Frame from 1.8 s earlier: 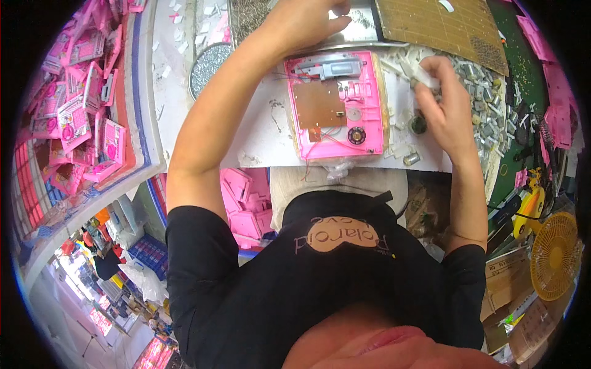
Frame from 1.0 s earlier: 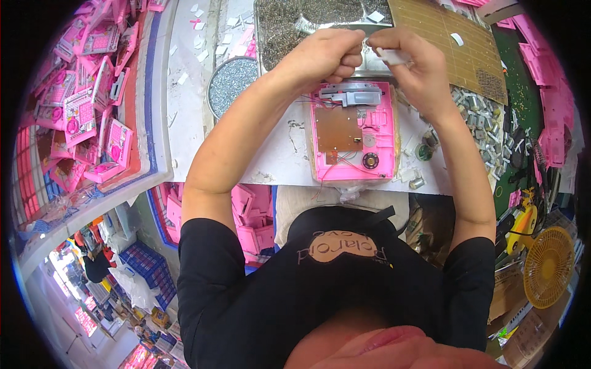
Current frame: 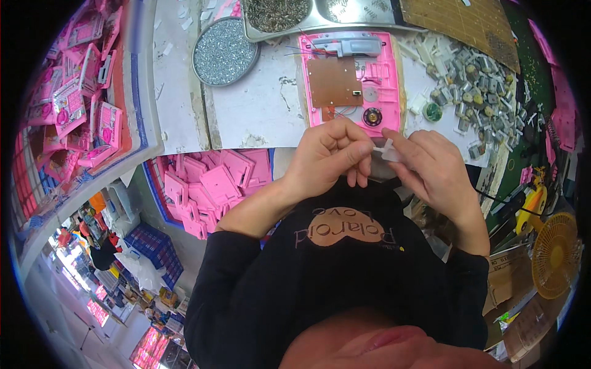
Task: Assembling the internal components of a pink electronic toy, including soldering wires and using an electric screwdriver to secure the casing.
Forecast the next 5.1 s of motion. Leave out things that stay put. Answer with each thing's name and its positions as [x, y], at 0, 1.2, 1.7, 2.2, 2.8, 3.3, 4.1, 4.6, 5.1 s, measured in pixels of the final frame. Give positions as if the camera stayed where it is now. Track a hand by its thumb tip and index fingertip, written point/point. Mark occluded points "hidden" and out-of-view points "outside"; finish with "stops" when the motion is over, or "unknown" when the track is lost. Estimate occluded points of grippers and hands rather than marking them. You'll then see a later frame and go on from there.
translucent white plastic latch: [392, 152] [420, 105] [372, 96] [372, 95] hidden hidden [382, 96] stops
small silver motor: hidden hidden hidden hidden [471, 90] [464, 103] [454, 122] [440, 109] [401, 130]
tiny metal spring: [377, 149] [388, 90] hidden hidden hidden hidden hidden hidden hidden
left hand: [365, 145]/[366, 147] [374, 80]/[369, 73] [350, 82]/[346, 77] [357, 94]/[359, 85] [395, 104]/[397, 79] [456, 127]/[443, 122] [478, 37]/[471, 32] [383, 145]/[391, 134] [384, 147]/[387, 121]
right hand: [399, 166]/[390, 134] [424, 115]/[426, 95] [398, 102]/[387, 85] [388, 106]/[382, 87] [456, 85]/[461, 79] [457, 147]/[461, 143] [451, 135]/[452, 113] [441, 122]/[439, 98] [402, 145]/[394, 113]

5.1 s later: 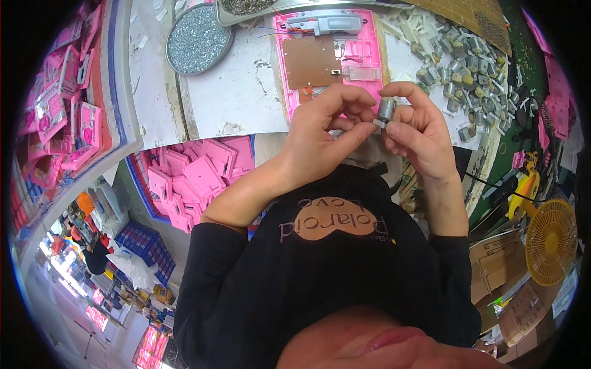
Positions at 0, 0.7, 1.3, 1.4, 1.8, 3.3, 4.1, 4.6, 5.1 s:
small silver motor: [386, 110] [380, 129] [413, 58] [394, 45] [363, 46] hidden [360, 49] [370, 46] [370, 46]
left hand: [368, 128]/[370, 100] [359, 132]/[363, 122] [361, 82]/[366, 65] [357, 82]/[364, 68] [332, 100]/[341, 83] [316, 68]/[317, 50] [348, 47]/[350, 38] [345, 54]/[342, 47] [355, 52]/[355, 44]
right hand: [387, 125]/[378, 92] [383, 138]/[387, 128] [408, 68]/[414, 48] [393, 60]/[396, 39] [368, 55]/[367, 36] [344, 44]/[340, 35] [363, 48]/[362, 40] [547, 142]/[543, 139] [520, 164]/[521, 149]

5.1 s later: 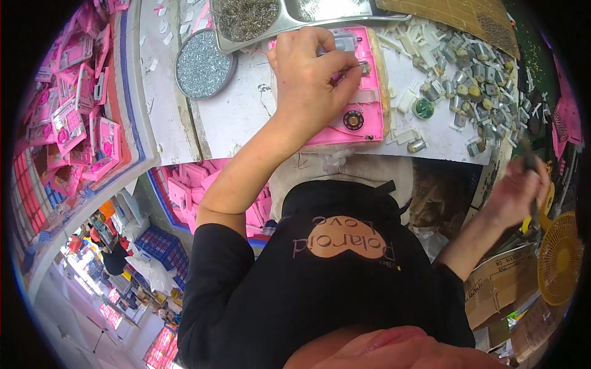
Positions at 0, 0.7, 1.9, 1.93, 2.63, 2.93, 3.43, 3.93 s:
black soldering iron: [530, 171] [433, 117] [437, 126] [437, 126] [429, 126] [427, 127] [439, 130] [450, 132]
left hand: [353, 71]/[351, 64] [355, 71]/[352, 64] [356, 79]/[357, 71] [356, 79]/[357, 71] [360, 83]/[356, 77] [360, 81]/[355, 77] [360, 80]/[355, 76] [338, 79]/[336, 51]
right hand: [531, 177]/[533, 161] [417, 112]/[428, 93] [426, 128]/[440, 108] [425, 128]/[438, 108] [415, 124]/[427, 105] [412, 125]/[425, 107] [426, 127]/[440, 110] [438, 126]/[452, 108]

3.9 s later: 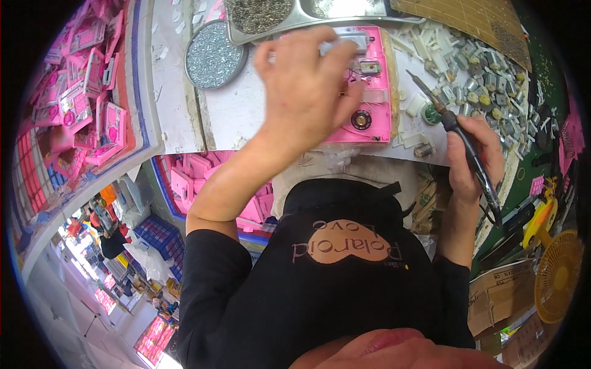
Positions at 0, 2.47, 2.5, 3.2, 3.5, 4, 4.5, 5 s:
black soldering iron: [460, 138] [441, 94] [436, 94] [405, 112] [404, 111] [413, 113] [409, 110] [408, 107]
left hand: [351, 77]/[351, 48] [336, 61]/[322, 62] stops
right hand: [448, 132]/[463, 115] [424, 91]/[434, 68] [421, 94]/[430, 71] [392, 108]/[394, 90] [391, 107]/[390, 90] [401, 108]/[400, 90] [401, 105]/[395, 87] [398, 101]/[389, 86]

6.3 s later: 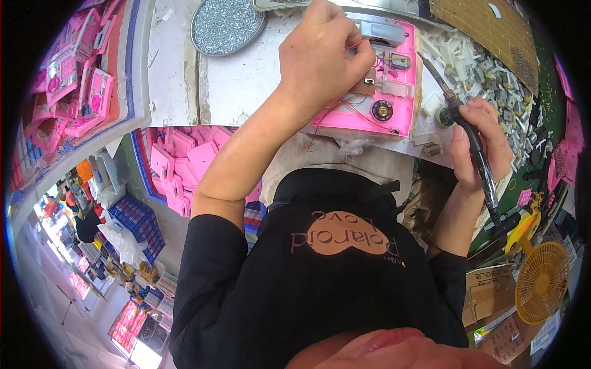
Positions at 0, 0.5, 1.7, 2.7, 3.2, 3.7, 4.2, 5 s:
black soldering iron: [467, 131] [491, 139] [461, 149] [458, 149] [459, 155] [454, 152] [462, 155] hidden
left hand: [365, 44]/[351, 44] [389, 88]/[395, 84] [376, 97]/[380, 90] [376, 96]/[380, 89] [378, 99]/[382, 93] [379, 101]/[383, 95] [376, 101]/[381, 95] [361, 96]/[374, 86]
right hand: [455, 123]/[466, 106] [481, 137]/[495, 117] [462, 153]/[458, 131] [455, 155]/[453, 134] [456, 163]/[455, 140] [447, 155]/[445, 135] [464, 162]/[462, 139] [557, 186]/[556, 184]

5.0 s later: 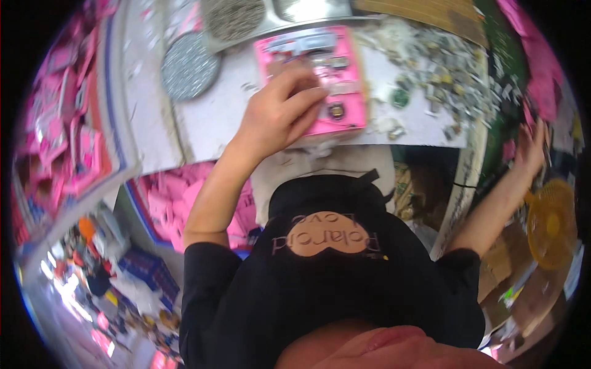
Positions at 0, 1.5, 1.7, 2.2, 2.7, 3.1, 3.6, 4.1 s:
pink plastic back cover: hidden hidden hidden hidden [521, 57] [309, 40] [313, 81] [315, 83]
left hand: [315, 106]/[322, 93] [329, 84]/[332, 66] [326, 71]/[321, 59] [334, 44]/[333, 42] [330, 43]/[322, 23] [273, 33]/[280, 21] [300, 89]/[264, 49] [288, 112]/[274, 83]
right hand: [538, 123]/[536, 122] [358, 64]/[366, 57] [489, 7]/[491, 5] unknown

